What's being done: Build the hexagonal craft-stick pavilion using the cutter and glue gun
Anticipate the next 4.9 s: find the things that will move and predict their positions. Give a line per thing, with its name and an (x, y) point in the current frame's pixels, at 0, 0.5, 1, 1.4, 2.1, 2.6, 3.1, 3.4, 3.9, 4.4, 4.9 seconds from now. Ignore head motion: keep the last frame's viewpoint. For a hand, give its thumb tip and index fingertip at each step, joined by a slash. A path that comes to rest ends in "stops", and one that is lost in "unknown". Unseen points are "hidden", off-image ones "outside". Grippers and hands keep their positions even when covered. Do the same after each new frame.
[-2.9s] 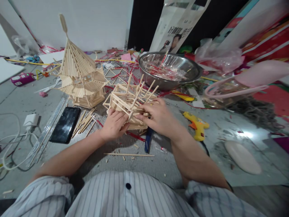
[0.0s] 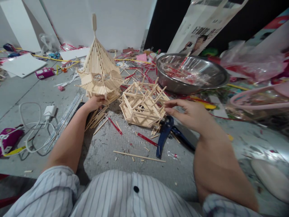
tall stick pavilion with pointed roof: (99, 72) (98, 69) (89, 66) (90, 68) (91, 68) (89, 70) (87, 70) (92, 69) (100, 70) stops
left hand: (106, 102)/(108, 102) (106, 95)/(104, 100) (94, 81)/(97, 89) (97, 81)/(97, 91) (97, 83)/(99, 92) (97, 79)/(95, 84) (98, 90)/(98, 90) (103, 91)/(102, 93) (97, 93)/(95, 94) (99, 95)/(98, 93) (102, 82)/(101, 94)

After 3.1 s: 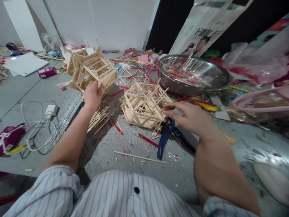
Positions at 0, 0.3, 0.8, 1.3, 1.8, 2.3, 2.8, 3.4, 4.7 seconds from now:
tall stick pavilion with pointed roof: (89, 70) (95, 69) (102, 69) (103, 69) (103, 68) (102, 68) (103, 67) (105, 68) (105, 69)
left hand: (99, 89)/(100, 89) (105, 91)/(104, 93) (98, 92)/(96, 94) (100, 94)/(99, 93) (104, 81)/(103, 93) (103, 83)/(100, 85) (101, 82)/(99, 82) (102, 81)/(99, 84) (101, 80)/(98, 84)
right hand: (163, 111)/(162, 111) (163, 111)/(162, 110) (163, 111)/(161, 110) (163, 112)/(161, 110) (163, 112)/(161, 109) (162, 114)/(160, 110) (174, 105)/(171, 103) (170, 107)/(169, 104) (169, 108)/(168, 105)

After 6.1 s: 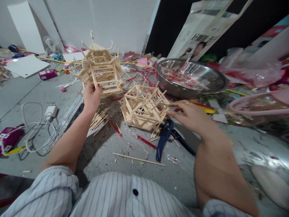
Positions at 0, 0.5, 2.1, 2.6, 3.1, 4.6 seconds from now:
tall stick pavilion with pointed roof: (101, 70) (102, 67) (95, 66) (94, 66) (98, 69) (101, 74)
left hand: (100, 85)/(100, 87) (102, 85)/(102, 88) (100, 86)/(100, 88) (103, 92)/(101, 91) (103, 96)/(100, 93) (111, 107)/(106, 109)
right hand: (167, 111)/(166, 107) (167, 110)/(166, 107) (166, 112)/(166, 107) (168, 109)/(168, 101) (166, 108)/(164, 103) (161, 116)/(161, 111)

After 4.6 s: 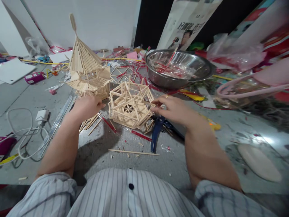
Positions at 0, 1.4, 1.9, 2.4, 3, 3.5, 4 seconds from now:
unfinished hexagonal stick frame: (131, 105) (130, 103) (130, 103) (131, 105) (133, 105) (132, 107) (130, 114)
blue-handled cutter: (161, 124) (161, 124) (168, 141) (165, 139) (155, 124) stops
short wooden stick: hidden hidden hidden hidden (160, 92) (132, 87) (138, 106)
left hand: (102, 105)/(98, 108) (112, 127)/(110, 126) (109, 126)/(108, 126) (120, 103)/(119, 103) (121, 104)/(120, 106) (117, 106)/(121, 106) (109, 101)/(114, 101)
right hand: (152, 109)/(151, 105) (153, 134)/(153, 135) (151, 124)/(149, 124) (151, 126)/(152, 129) (155, 102)/(155, 105) (130, 94)/(133, 95) (130, 105)/(137, 105)

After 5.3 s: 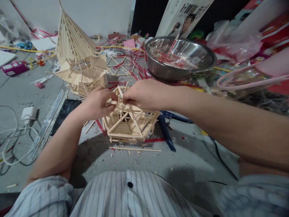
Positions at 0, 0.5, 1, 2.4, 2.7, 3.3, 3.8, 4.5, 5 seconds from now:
left hand: (115, 105)/(117, 103) (121, 108)/(119, 107) (121, 105)/(119, 108) (121, 105)/(118, 108) (116, 114)/(118, 108) (113, 110)/(119, 110) (119, 98)/(117, 105) (116, 101)/(122, 104) (114, 106)/(123, 105)
right hand: (130, 101)/(126, 105) (128, 103)/(128, 107) (132, 100)/(129, 103) (128, 103)/(128, 103) (130, 105)/(131, 105) (126, 104)/(128, 105) (128, 105)/(127, 104) (128, 104)/(130, 103) (135, 100)/(133, 100)

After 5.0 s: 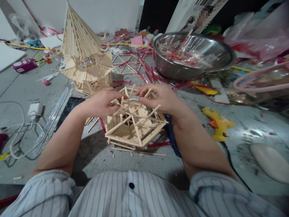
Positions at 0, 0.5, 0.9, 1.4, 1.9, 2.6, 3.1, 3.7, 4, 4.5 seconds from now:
short wooden stick: hidden hidden (140, 91) (174, 61) (157, 73) (137, 91) (137, 90) (133, 90) (133, 90) (135, 90)
left hand: (118, 106)/(127, 105) (122, 97)/(129, 97) (119, 95)/(129, 94) (119, 87)/(127, 89) (125, 92)/(126, 93) (124, 98)/(130, 99) (123, 99)/(129, 99) (123, 102)/(129, 100) stops
right hand: (139, 100)/(138, 100) (138, 103)/(140, 103) (143, 90)/(145, 93) (177, 62)/(166, 70) (164, 72)/(164, 75) (145, 101)/(137, 96) (146, 101)/(134, 94) (144, 101)/(133, 95) (144, 102)/(135, 99) (140, 105)/(137, 103)

